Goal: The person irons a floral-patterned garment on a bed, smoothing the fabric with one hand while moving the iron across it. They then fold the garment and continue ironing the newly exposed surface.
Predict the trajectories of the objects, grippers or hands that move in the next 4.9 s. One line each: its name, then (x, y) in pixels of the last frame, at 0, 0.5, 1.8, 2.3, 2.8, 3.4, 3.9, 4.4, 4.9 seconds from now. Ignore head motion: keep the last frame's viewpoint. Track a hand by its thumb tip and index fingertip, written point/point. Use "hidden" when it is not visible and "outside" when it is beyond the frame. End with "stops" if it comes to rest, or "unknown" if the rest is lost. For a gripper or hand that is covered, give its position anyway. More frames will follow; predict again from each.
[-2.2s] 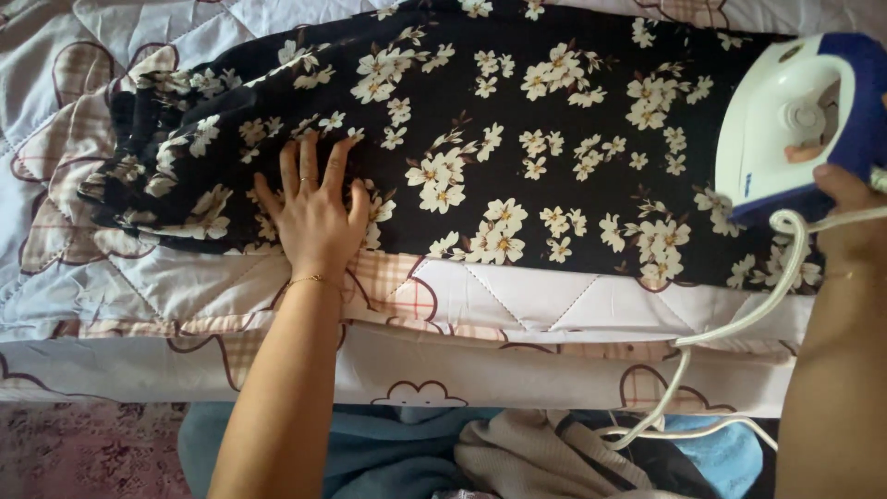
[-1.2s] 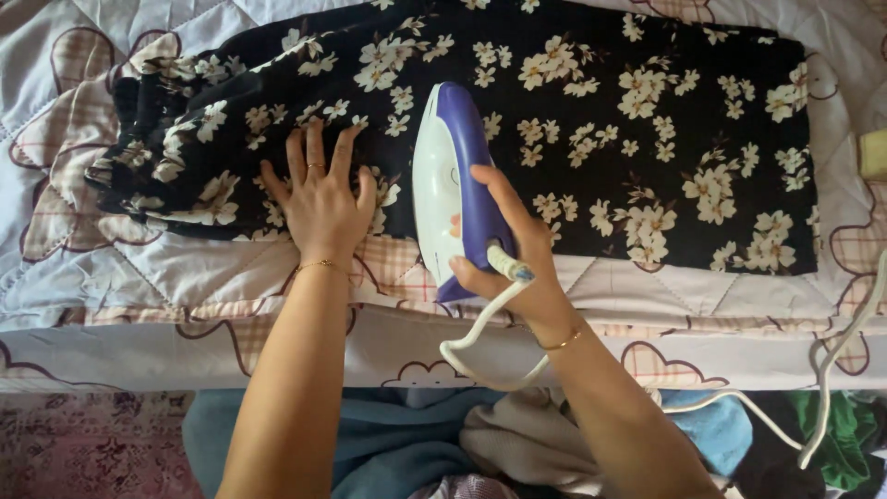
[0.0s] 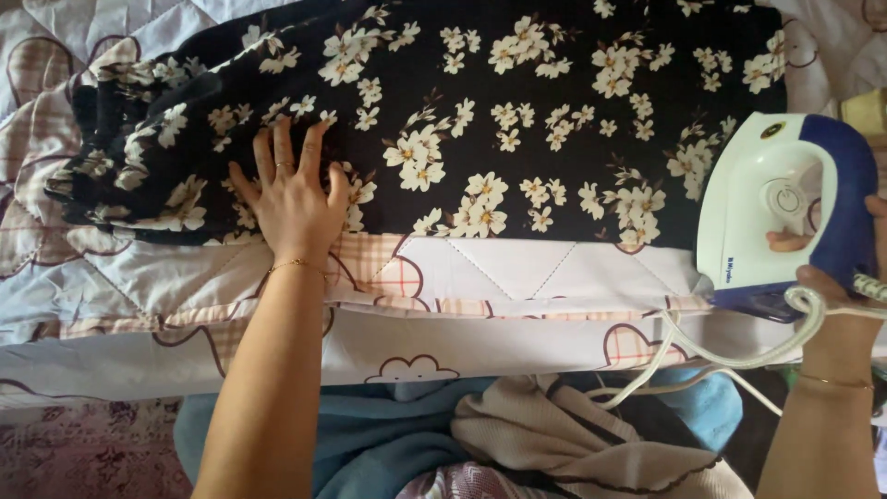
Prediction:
white and purple iron: (787, 211) (635, 216) (432, 95) (443, 65) (595, 66) (755, 105) (579, 206) (431, 208) (420, 188)
black floral garment: (437, 129) (437, 129) (437, 129) (437, 129) (437, 129) (437, 129) (437, 129) (437, 129) (403, 125)
left hand: (334, 170)/(320, 125) (329, 170)/(313, 124) (330, 168)/(313, 123) (329, 167)/(312, 123) (331, 168)/(315, 123) (330, 170)/(316, 126) (335, 169)/(314, 123) (156, 113)/(133, 125) (112, 65)/(95, 54)
right hand: (788, 270)/(856, 219) (648, 288)/(694, 217) (436, 144)/(451, 59) (446, 94)/(466, 14) (612, 111)/(633, 38) (765, 148)/(759, 121) (607, 274)/(635, 190) (467, 275)/(460, 182) (458, 252)/(449, 157)

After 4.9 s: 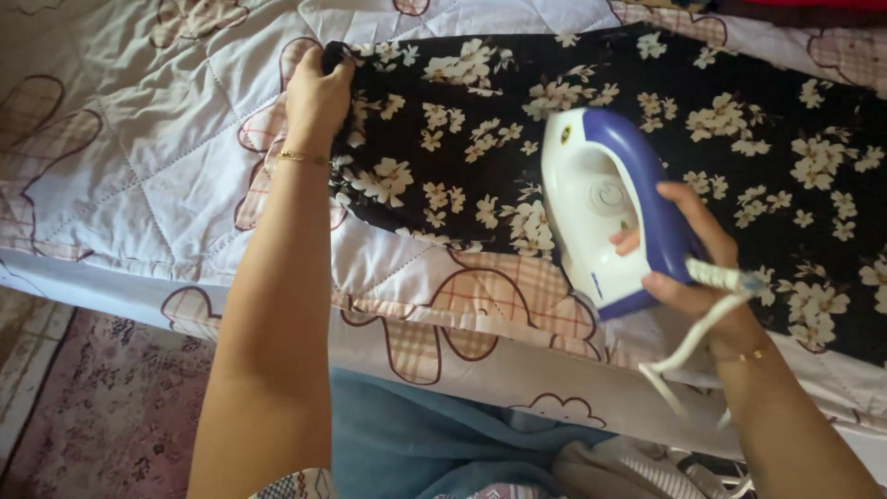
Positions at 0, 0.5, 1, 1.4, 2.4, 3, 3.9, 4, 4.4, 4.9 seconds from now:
white and purple iron: (618, 211) (553, 195) (427, 226) (567, 243) (425, 204) (479, 209) outside outside (654, 263) (516, 212)
black floral garment: (663, 150) (608, 146) (613, 168) (611, 176) (593, 167) (614, 160) (641, 162) (642, 161) (663, 145) (649, 161)
left hand: (345, 60)/(330, 49) (371, 149)/(362, 152) (317, 118)/(306, 108) (316, 118)/(306, 112) (315, 136)/(302, 147) (312, 128)/(303, 139) stops
right hand: (646, 278)/(657, 187) (594, 260)/(582, 165) (471, 301)/(442, 210) (611, 322)/(597, 233) (462, 267)/(429, 184) (484, 285)/(490, 195) outside outside (716, 359)/(728, 271) (529, 289)/(543, 202)

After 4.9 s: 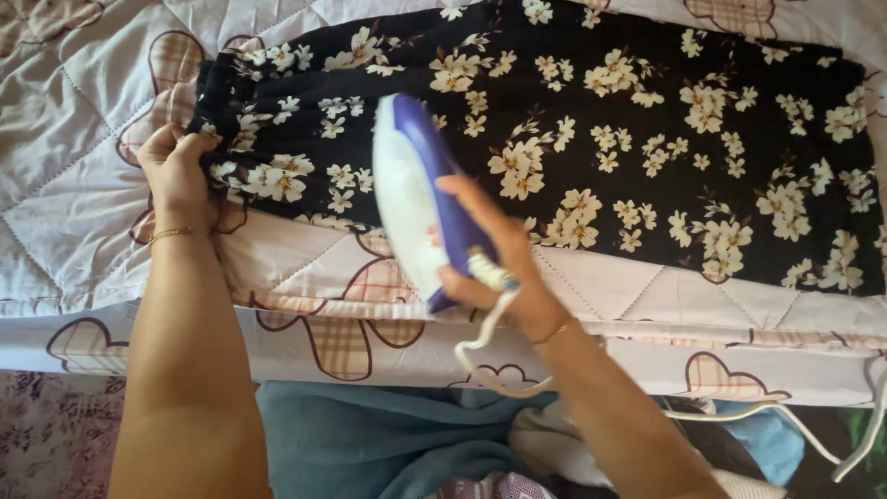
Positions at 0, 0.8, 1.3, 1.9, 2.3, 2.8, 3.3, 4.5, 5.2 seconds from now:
white and purple iron: (427, 201) (866, 219) (737, 187) (553, 170) (558, 165) (478, 176) (457, 197) (513, 89) (603, 193)
black floral garment: (538, 136) (543, 138) (542, 133) (558, 86) (489, 76) (458, 84) (543, 126) (533, 132) (533, 132)
left hand: (203, 137)/(192, 150) (207, 135)/(192, 148) (208, 140)/(195, 154) (210, 144)/(201, 154) (209, 146)/(207, 155) (213, 147)/(207, 156) (190, 113)/(197, 87) (449, 158)/(426, 111) (493, 22)/outside
right hand: (441, 276)/(440, 187) (877, 267)/outside (780, 239)/(802, 181) (667, 227)/(637, 130) (561, 164)/(566, 96) (443, 176)/(434, 146) (444, 180)/(429, 154) (523, 60)/(509, 29) (613, 173)/(609, 137)

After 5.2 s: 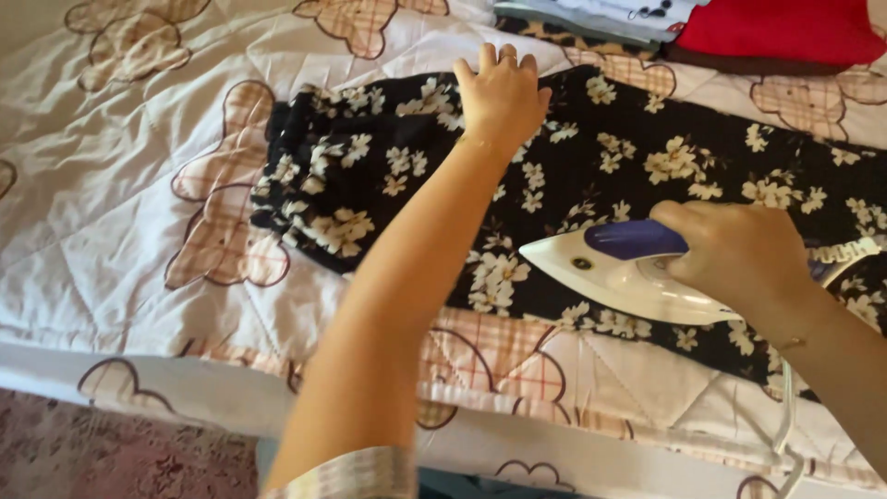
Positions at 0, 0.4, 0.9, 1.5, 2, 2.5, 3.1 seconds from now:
white and purple iron: (644, 270) (642, 165) (648, 170) (446, 136) (498, 237) (442, 187) (454, 251)
black floral garment: (596, 208) (596, 208) (596, 208) (596, 208) (601, 214) (558, 222) (562, 218)
left hand: (541, 89)/(523, 65) (515, 104)/(518, 75) (429, 252)/(415, 198) (392, 263)/(375, 220) (278, 197)/(223, 183) (265, 200)/(242, 178) (266, 199)/(246, 183)
right hand: (659, 258)/(658, 220) (668, 142)/(658, 112) (660, 149)/(658, 124) (447, 112)/(438, 83) (491, 219)/(478, 192) (435, 170)/(422, 135) (448, 234)/(439, 218)

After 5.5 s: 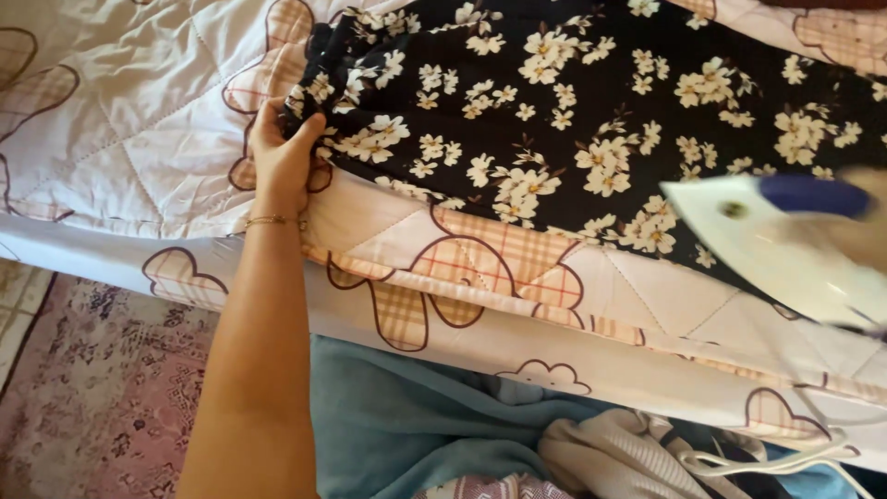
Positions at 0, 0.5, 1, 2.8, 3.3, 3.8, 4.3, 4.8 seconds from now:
white and purple iron: (790, 243) (503, 128) (456, 135) hidden (719, 176) (500, 77) (691, 105) (805, 190)
black floral garment: (626, 136) (656, 135) (641, 142) (619, 139) (606, 118) (642, 138) (630, 151) (604, 158)
left hand: (323, 117)/(306, 101) (330, 123)/(314, 109) (332, 124)/(314, 110) (318, 118)/(302, 106) (326, 117)/(309, 104) (327, 117)/(312, 103) (324, 128)/(308, 113) (297, 142)/(278, 132)
right hand: (759, 222)/(785, 174) (515, 108)/(505, 81) (467, 101)/(457, 83) unknown

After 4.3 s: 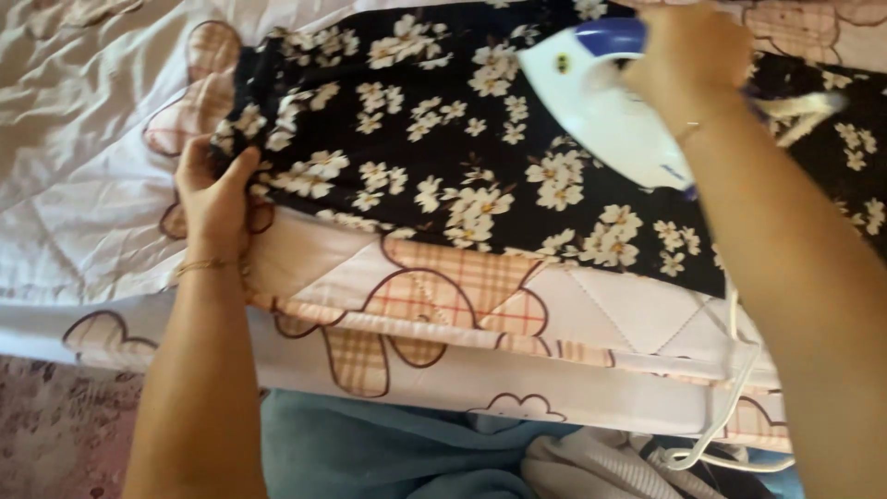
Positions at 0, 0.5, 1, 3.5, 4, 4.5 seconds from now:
white and purple iron: (624, 100) (739, 174) (845, 242) outside outside (874, 253)
black floral garment: (571, 150) (550, 157) (547, 153) (556, 151) (550, 165) (565, 158)
left hand: (252, 153)/(231, 139) (224, 170)/(201, 162) (234, 167)/(208, 158) (238, 166)/(214, 159) (237, 174)/(217, 168) (246, 172)/(224, 161)

